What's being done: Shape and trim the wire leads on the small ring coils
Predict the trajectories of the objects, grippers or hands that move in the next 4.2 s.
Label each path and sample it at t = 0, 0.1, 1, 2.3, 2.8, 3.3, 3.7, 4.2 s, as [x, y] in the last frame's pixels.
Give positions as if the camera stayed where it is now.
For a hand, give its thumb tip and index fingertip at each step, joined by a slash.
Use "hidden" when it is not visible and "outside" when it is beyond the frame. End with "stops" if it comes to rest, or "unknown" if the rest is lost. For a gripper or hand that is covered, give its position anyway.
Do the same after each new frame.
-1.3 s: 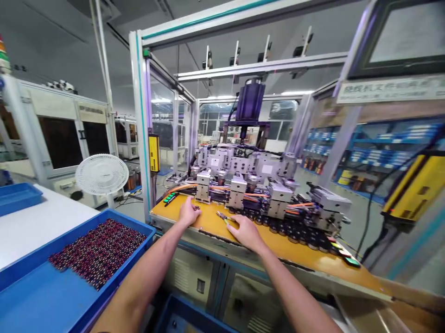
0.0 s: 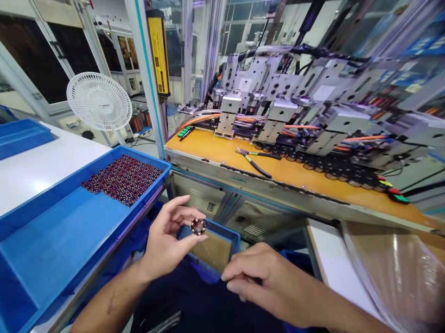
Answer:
small copper-wound ring coil with wire leads: [199, 226] [203, 228] [221, 245] [240, 286] [229, 268] [227, 271] [224, 266] [219, 269]
left hand: [205, 236]/[190, 198] [206, 238]/[194, 200] [223, 260]/[221, 234] [243, 303]/[247, 281] [231, 285]/[235, 259] [232, 290]/[233, 264] [229, 290]/[229, 252] [222, 295]/[229, 264]
right hand: [227, 283]/[226, 288] [223, 283]/[227, 264] [240, 248]/[241, 261] [232, 276]/[235, 271] [236, 254]/[245, 269] [236, 261]/[244, 279] [237, 264]/[245, 281] [249, 277]/[241, 270]

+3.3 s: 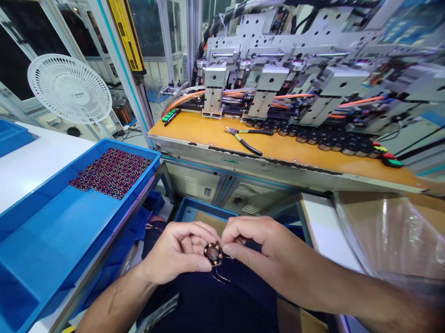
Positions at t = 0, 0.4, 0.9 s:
small copper-wound ring coil with wire leads: [213, 253] [209, 249] [202, 254]
left hand: [215, 272]/[217, 247] [211, 274]/[212, 235] [202, 280]/[212, 248]
right hand: [221, 243]/[229, 260] [220, 247]/[229, 263] [232, 258]/[223, 252]

